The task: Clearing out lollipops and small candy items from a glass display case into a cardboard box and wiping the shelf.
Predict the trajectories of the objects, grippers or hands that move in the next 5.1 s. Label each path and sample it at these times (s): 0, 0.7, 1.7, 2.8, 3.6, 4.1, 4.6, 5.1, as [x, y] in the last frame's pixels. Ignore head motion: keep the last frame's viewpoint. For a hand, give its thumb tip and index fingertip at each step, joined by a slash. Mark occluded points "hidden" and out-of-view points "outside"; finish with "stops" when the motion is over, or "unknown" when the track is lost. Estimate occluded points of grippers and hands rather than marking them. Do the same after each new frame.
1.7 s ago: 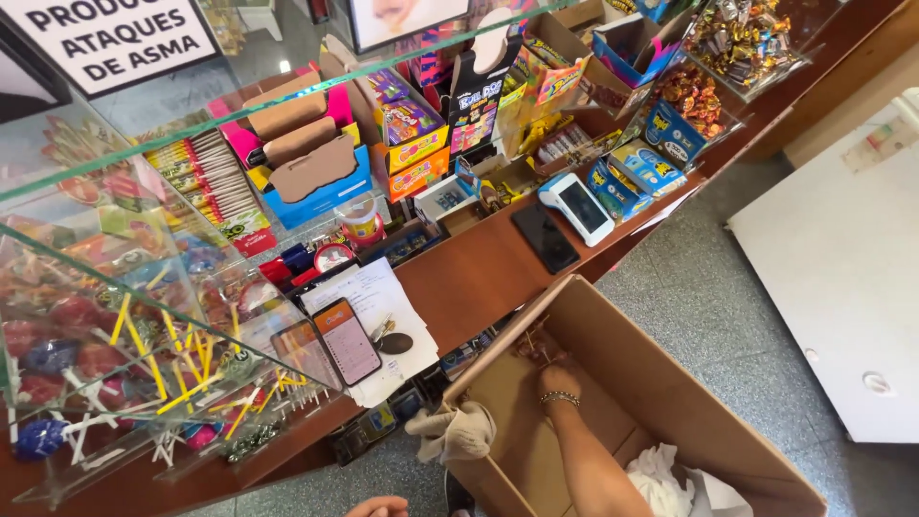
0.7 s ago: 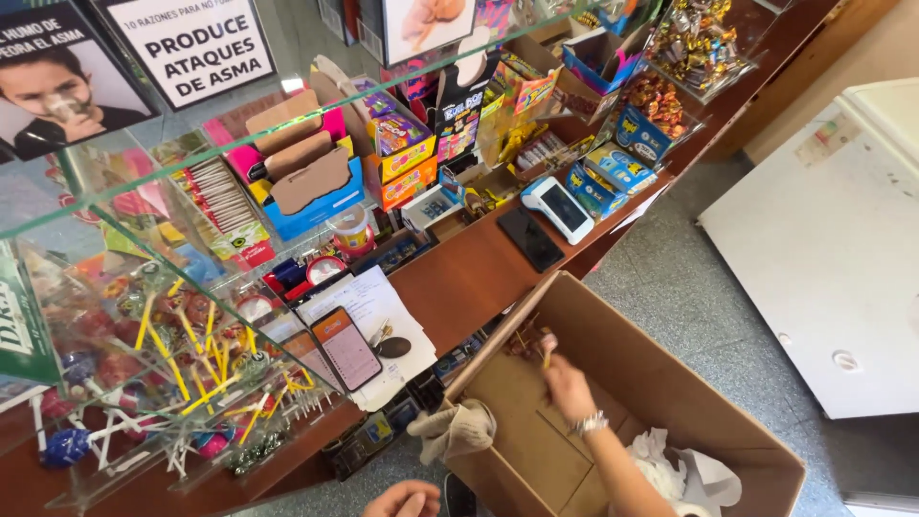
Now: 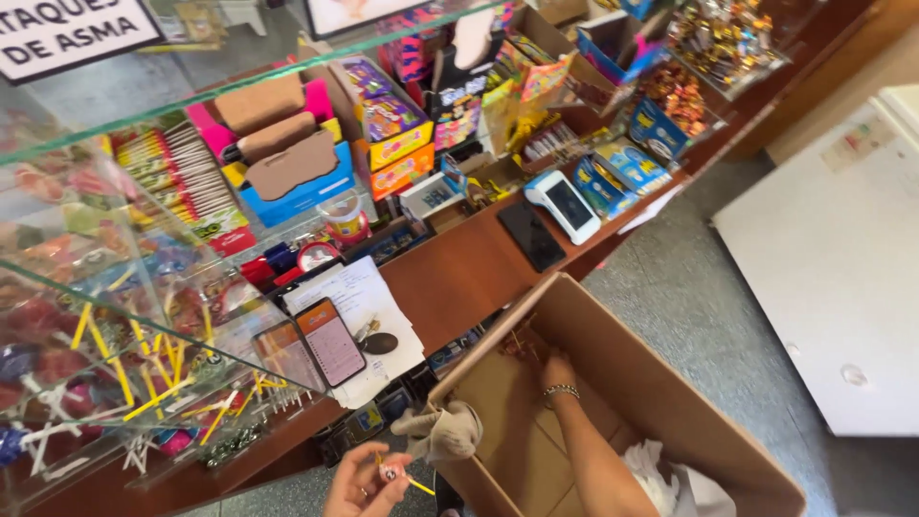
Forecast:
orange lollipop with yellow stick: [393, 472] [404, 493] hidden hidden hidden hidden hidden hidden
bunch of orange lollipops: [517, 346] [517, 346] [517, 346] [517, 346] [517, 335] [523, 349] [531, 367] [440, 480]
left hand: [407, 479]/[389, 451] outside/[393, 494] outside outside unknown
right hand: [533, 353]/[548, 354] [430, 489]/[438, 492] [216, 341]/[233, 368] [172, 459]/[150, 425] [501, 338]/[521, 333] [509, 362]/[510, 339] [533, 368]/[527, 370] [429, 484]/[427, 500]

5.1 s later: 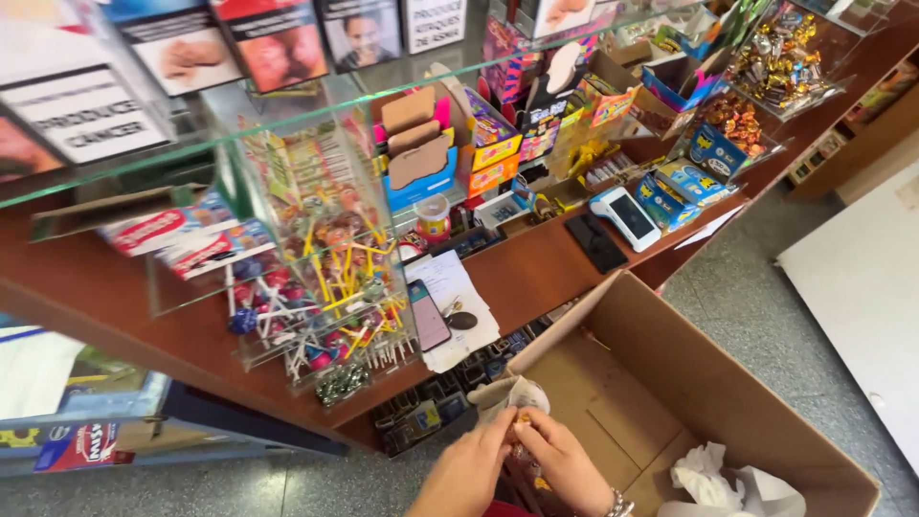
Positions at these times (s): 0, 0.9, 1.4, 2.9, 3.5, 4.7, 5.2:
bunch of orange lollipops: [520, 431] [430, 465] [358, 438] [324, 459] [333, 427] hidden hidden
left hand: [510, 446]/[514, 409] [448, 484]/[429, 446] [385, 439]/[387, 438] [332, 467]/[356, 460] [348, 430]/[376, 414] [359, 467]/[375, 439] [377, 467]/[393, 456]
right hand: [515, 424]/[512, 439] [431, 403]/[408, 444] [398, 468]/[402, 464] [348, 325]/[357, 331] [367, 452]/[364, 457] [370, 233]/[373, 215] [350, 256]/[363, 255]

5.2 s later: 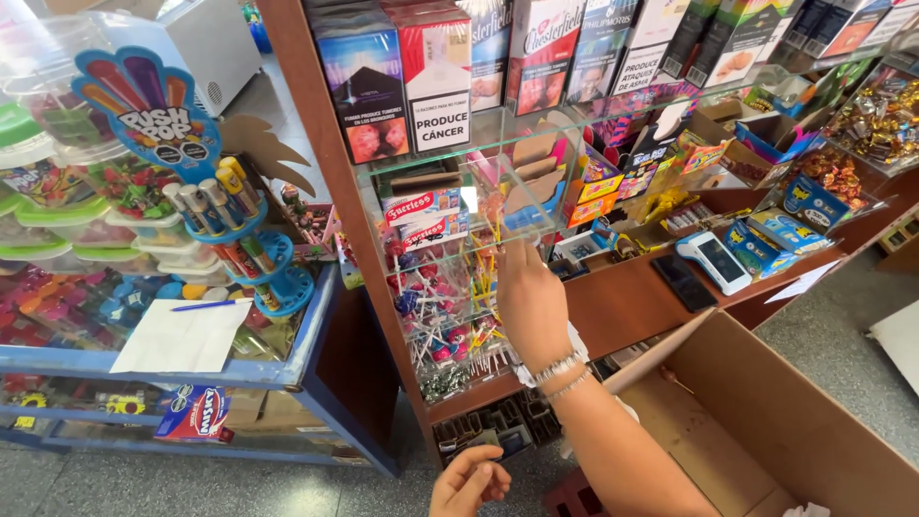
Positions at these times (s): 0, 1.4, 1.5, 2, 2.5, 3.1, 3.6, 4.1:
pink-orange lollipop with yellow stick: hidden [657, 396] [650, 403] [639, 409] [631, 424] [631, 388] [534, 391] [508, 379]
orange lollipop with yellow stick: hidden [603, 416] [603, 416] [603, 416] [628, 396] [676, 356] [546, 372] [514, 376]
right hand: [497, 260]/[508, 260] [670, 415]/[669, 406] [657, 420]/[655, 419] [662, 407]/[649, 406] [590, 443]/[586, 441] [687, 377]/[672, 362] [583, 403]/[572, 394] [539, 396]/[536, 390]

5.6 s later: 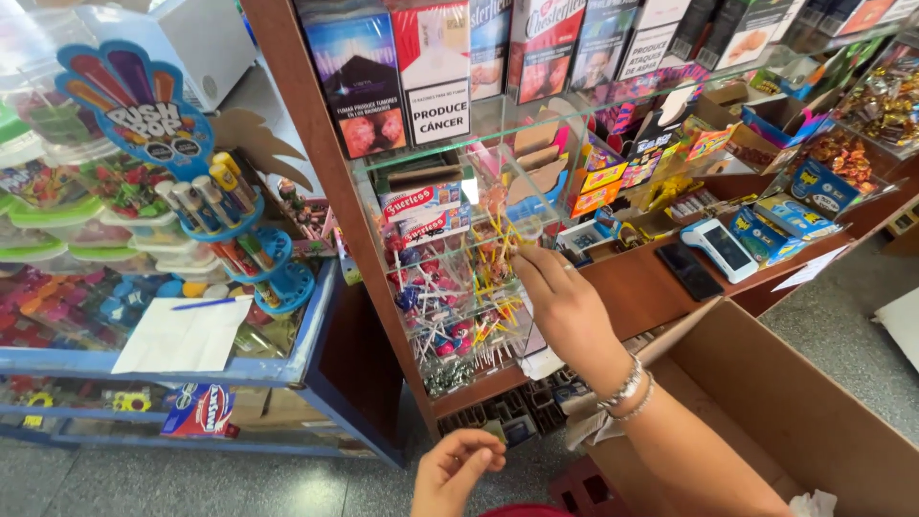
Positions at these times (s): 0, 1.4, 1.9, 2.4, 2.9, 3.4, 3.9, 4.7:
bunch of blue, green and red lollipops: hidden hidden hidden hidden hidden [640, 343] [765, 352] [710, 380]
left hand: [491, 446]/[499, 438] [500, 317]/[506, 298] [516, 303]/[512, 276] [509, 304]/[515, 269] [498, 315]/[515, 271] [563, 404]/[577, 385] [673, 391]/[680, 392] [616, 439]/[625, 438]
right hand: [548, 277]/[514, 259] [604, 463]/[594, 457] [602, 460]/[593, 458] [609, 466]/[602, 466] [600, 466]/[594, 467] [625, 409]/[583, 361] [679, 376]/[670, 365] [693, 383]/[691, 386]

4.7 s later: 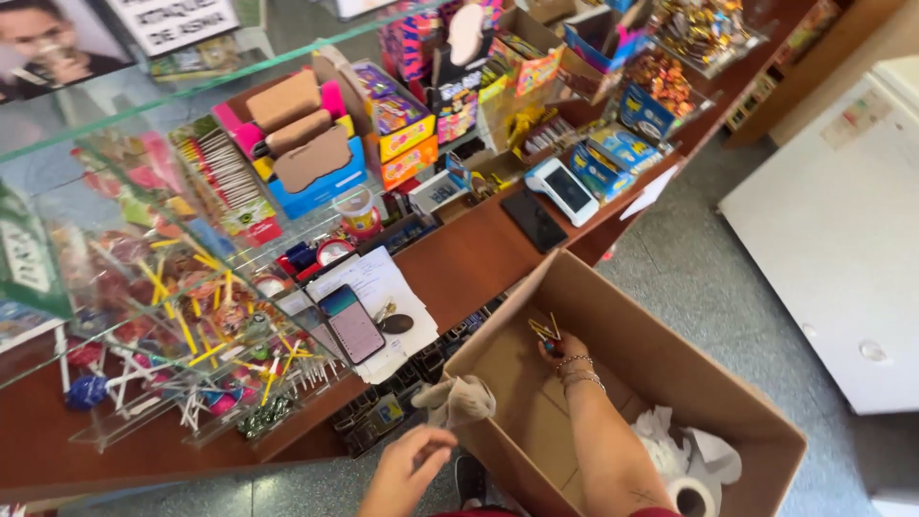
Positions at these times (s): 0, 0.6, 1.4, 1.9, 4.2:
bunch of blue, green and red lollipops: [550, 342] [526, 332] stops
left hand: [444, 448]/[456, 442] [350, 492]/[363, 482] [310, 510]/[326, 499] outside/[311, 514] [358, 511]/[364, 503]
right hand: [554, 328]/[553, 331] [548, 355]/[554, 336] [283, 375]/[284, 343] [302, 358]/[283, 347] [516, 340]/[510, 337]

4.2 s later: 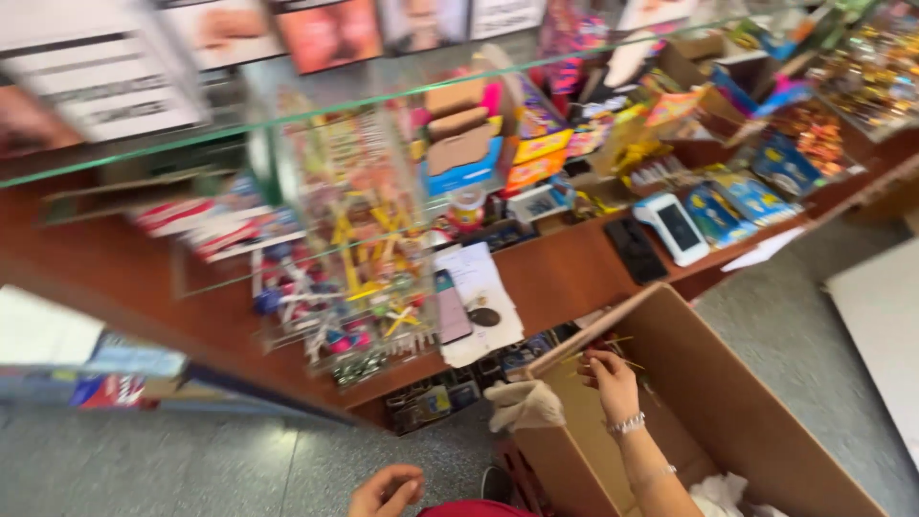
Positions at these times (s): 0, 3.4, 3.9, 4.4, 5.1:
bunch of yellow and green lollipops: [393, 309] [654, 355] [617, 367] stops
left hand: [417, 478]/[423, 473] [400, 475]/[412, 477] [423, 489]/[434, 491] [420, 499]/[430, 495] [441, 476]/[454, 476]
right hand: [593, 361]/[586, 357] [636, 376]/[639, 376] [598, 374]/[597, 360] [636, 345]/[626, 329] [563, 384]/[550, 371]

